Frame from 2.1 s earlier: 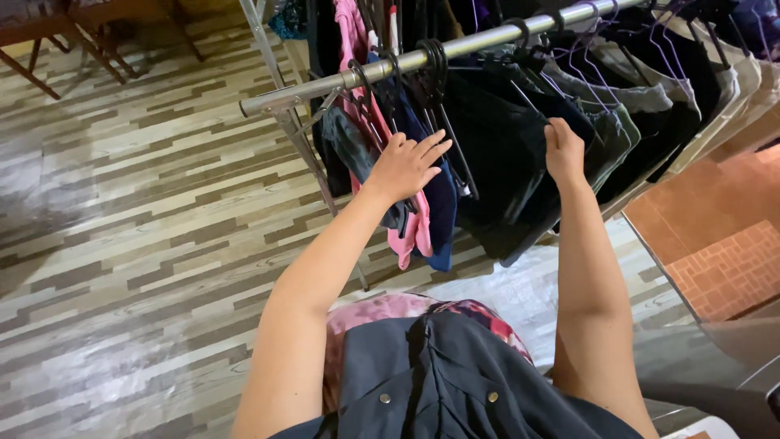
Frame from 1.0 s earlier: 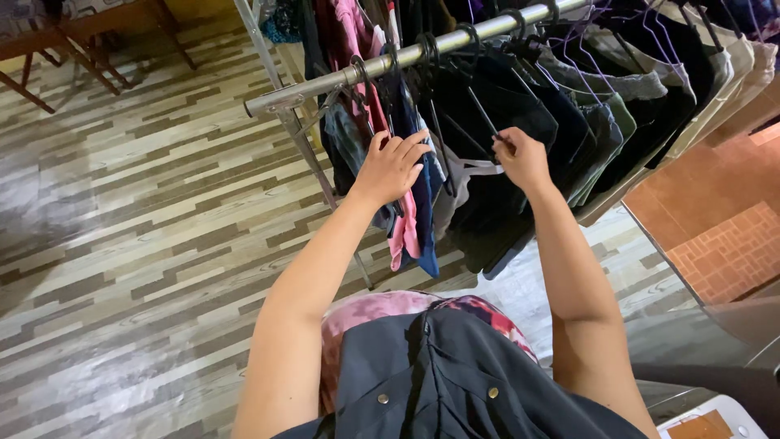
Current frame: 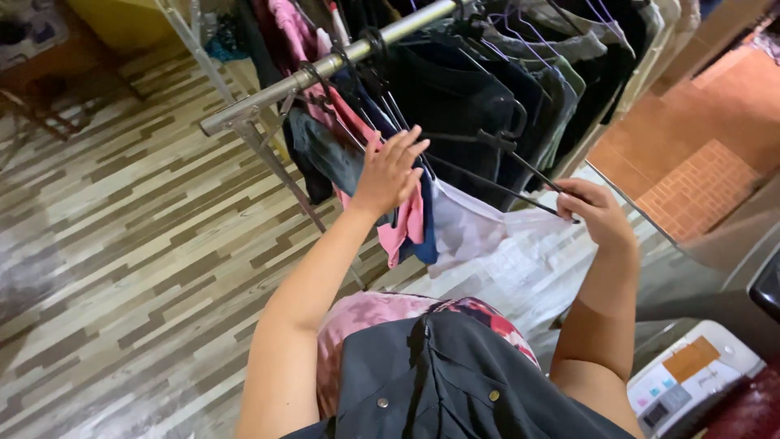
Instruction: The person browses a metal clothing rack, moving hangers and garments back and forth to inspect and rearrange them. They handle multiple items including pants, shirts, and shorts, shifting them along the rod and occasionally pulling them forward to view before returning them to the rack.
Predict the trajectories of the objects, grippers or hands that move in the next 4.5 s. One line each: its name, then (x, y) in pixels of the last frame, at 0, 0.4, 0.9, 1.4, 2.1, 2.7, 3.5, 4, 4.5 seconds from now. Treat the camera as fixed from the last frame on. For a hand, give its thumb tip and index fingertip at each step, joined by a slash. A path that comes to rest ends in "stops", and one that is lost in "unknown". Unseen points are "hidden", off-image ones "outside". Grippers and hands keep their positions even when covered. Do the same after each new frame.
white camisole on black hanger: (473, 226) (484, 264) (462, 285) (404, 222) (374, 206) (359, 168) stops
light gray garment on hanger: hidden hidden hidden hidden hidden (447, 110) (477, 116) stops
black plastic hanger: (442, 113) (442, 113) (442, 113) (442, 113) (442, 113) (444, 102) (504, 85) (507, 91) (499, 82)
left hand: (421, 168)/(428, 141) (454, 210)/(463, 179) (443, 211)/(452, 191) (374, 183)/(371, 157) (355, 182)/(351, 152) (408, 157)/(411, 129) (429, 157)/(429, 128) (430, 155)/(428, 124) (414, 156)/(405, 133)
right hand: (563, 195)/(553, 186) (608, 255)/(594, 244) (577, 262)/(563, 250) (481, 181)/(473, 171) (401, 152)/(393, 143) (466, 138)/(460, 128) (517, 116)/(507, 117) (523, 116)/(511, 120) (516, 105)/(517, 93)

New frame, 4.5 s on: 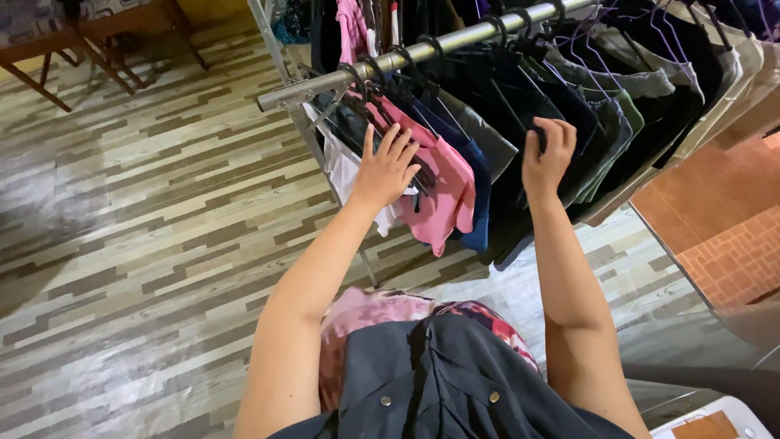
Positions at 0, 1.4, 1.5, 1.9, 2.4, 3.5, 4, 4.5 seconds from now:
dark gray crop top on hanger: (353, 128) (353, 128) (353, 128) (412, 170) (395, 148) stops
pink T-shirt on hanger: (441, 183) (459, 160) (460, 159) (464, 150) stops
navy blue top on hanger: (475, 177) (500, 133) (491, 122) (498, 158) stops
left hand: (421, 166)/(416, 143) (407, 171)/(405, 140) (406, 171)/(404, 140) (402, 175)/(400, 143) (375, 183)/(369, 153) (372, 214)/(368, 182) (368, 215)/(357, 187) (360, 219)/(345, 195)
right hand: (531, 132)/(533, 121) (499, 158)/(489, 140) (488, 150)/(485, 139) (439, 175)/(440, 160) (459, 169)/(461, 146) (478, 246)/(492, 223) (476, 235)/(484, 211) (463, 224)/(464, 197)

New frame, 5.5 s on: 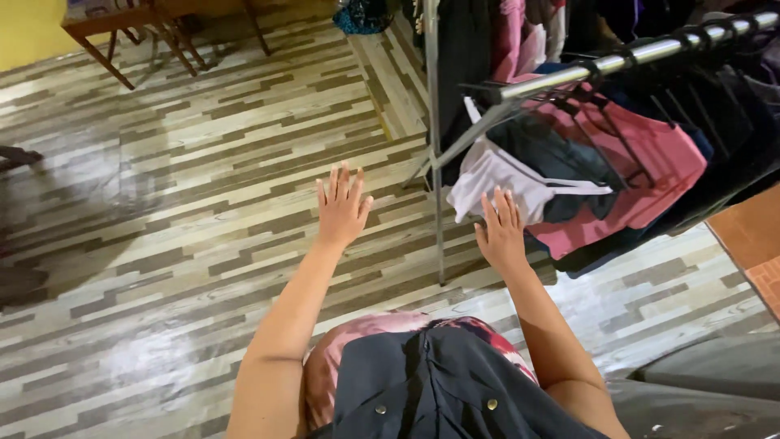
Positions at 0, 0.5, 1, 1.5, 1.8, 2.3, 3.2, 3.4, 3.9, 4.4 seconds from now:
black T-shirt on hanger: (463, 73) (463, 73) (463, 73) (463, 73) (463, 73) (463, 73) outside outside outside outside
left hand: (371, 197)/(361, 168) (343, 152)/(334, 124) (337, 91)/(333, 65) (320, 56)/(321, 28) (332, 43)/(337, 19) (409, 25)/(422, 3) (475, 1)/outside (472, 16)/outside (499, 3)/(522, 4) outside
right hand: (476, 223)/(482, 196) (436, 162)/(442, 132) (405, 113)/(413, 86) (396, 112)/(413, 78) (416, 104)/(441, 77) (443, 70)/(472, 44) (484, 10)/(509, 17) outside (486, 22)/(515, 7) (494, 25)/(518, 11)

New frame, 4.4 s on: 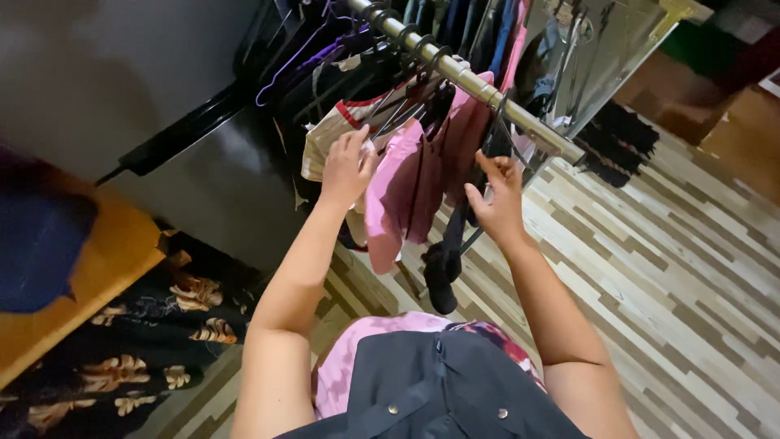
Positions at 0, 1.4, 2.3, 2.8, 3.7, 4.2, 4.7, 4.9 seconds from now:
pink satin top on hanger: (392, 195) (400, 166) (389, 186) (408, 187) stops
cream top on black hanger: (362, 201) (361, 148) (361, 148) (394, 164) (356, 164) stops
beige top with red trim: (329, 146) (348, 118) (359, 139) (356, 143) (307, 140) stops
black T-shirt on hanger: (453, 238) (411, 212) stops
left hand: (372, 157)/(368, 126) (381, 119)/(389, 95) (360, 101)/(364, 75) (373, 112)/(372, 99) (370, 96)/(371, 87) (357, 78)/(341, 45) (352, 83)/(335, 53) (367, 82)/(353, 47)
right hand: (466, 187)/(477, 154) (441, 133)/(450, 123) (414, 127)/(418, 108) (430, 146)/(434, 142) (455, 148)/(464, 120) (456, 148)/(473, 128) (456, 145)/(477, 128) (497, 144)/(500, 147)

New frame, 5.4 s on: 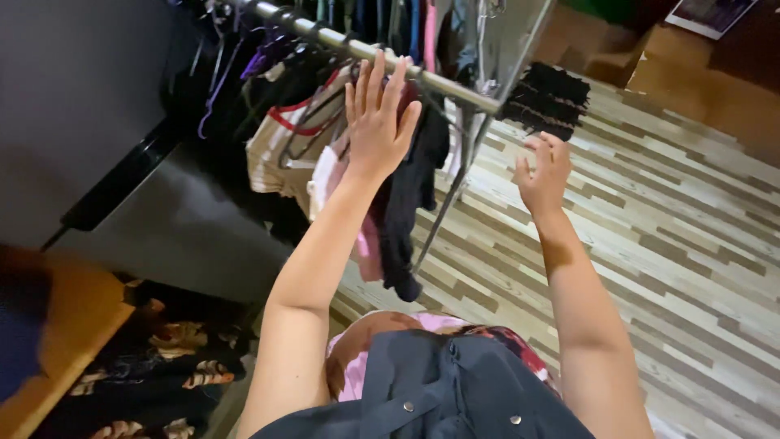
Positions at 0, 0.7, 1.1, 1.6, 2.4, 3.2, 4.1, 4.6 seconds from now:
left hand: (417, 105)/(404, 64) (424, 80)/(409, 40) (454, 147)/(437, 94) (464, 161)/(448, 103) (516, 138)/(489, 110) (506, 207)/(480, 193) (546, 123)/(544, 90) (487, 59)/(475, 26)
right hand: (520, 159)/(526, 143) (522, 159)/(533, 129) (535, 150)/(547, 115) (529, 145)/(534, 110) (554, 109)/(555, 70) (536, 119)/(529, 80) (524, 99)/(512, 66) (487, 60)/(476, 29)

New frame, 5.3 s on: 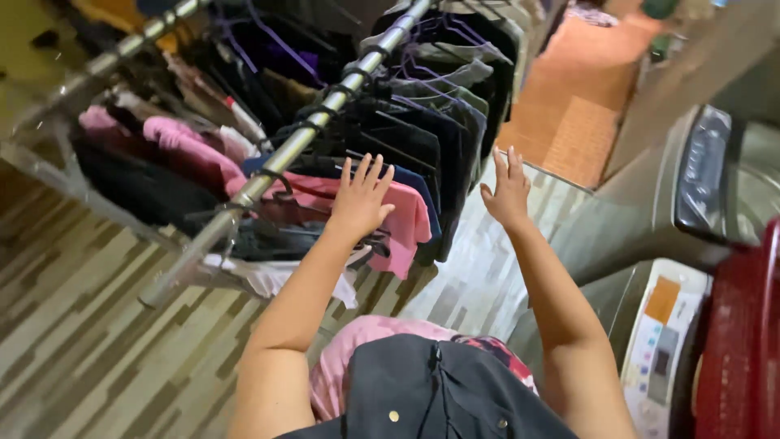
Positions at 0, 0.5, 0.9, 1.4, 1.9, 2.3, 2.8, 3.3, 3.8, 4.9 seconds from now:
pink T-shirt on hanger: (388, 217) (388, 217) (388, 217) (393, 210) (426, 171) stops
gray shorts on purple hanger: (469, 128) (469, 128) (469, 128) (469, 128) (469, 128) (469, 128) (469, 128) (466, 160) (474, 160) (472, 165)
left hand: (392, 210)/(390, 170) (386, 222)/(372, 188) (381, 232)/(363, 205) (363, 237)/(353, 212) (418, 178)/(409, 151) (446, 126)/(437, 97) (447, 115)/(441, 88) (447, 132)/(438, 114) (447, 132)/(440, 117) (440, 141)/(434, 127)
right hand: (481, 187)/(495, 149) (456, 178)/(456, 140) (415, 200)/(407, 167) (411, 196)/(402, 178) (446, 151)/(446, 122) (464, 105)/(463, 79) (473, 95)/(470, 71) (459, 102)/(453, 105) (471, 97)/(462, 97) (472, 112)/(459, 94)

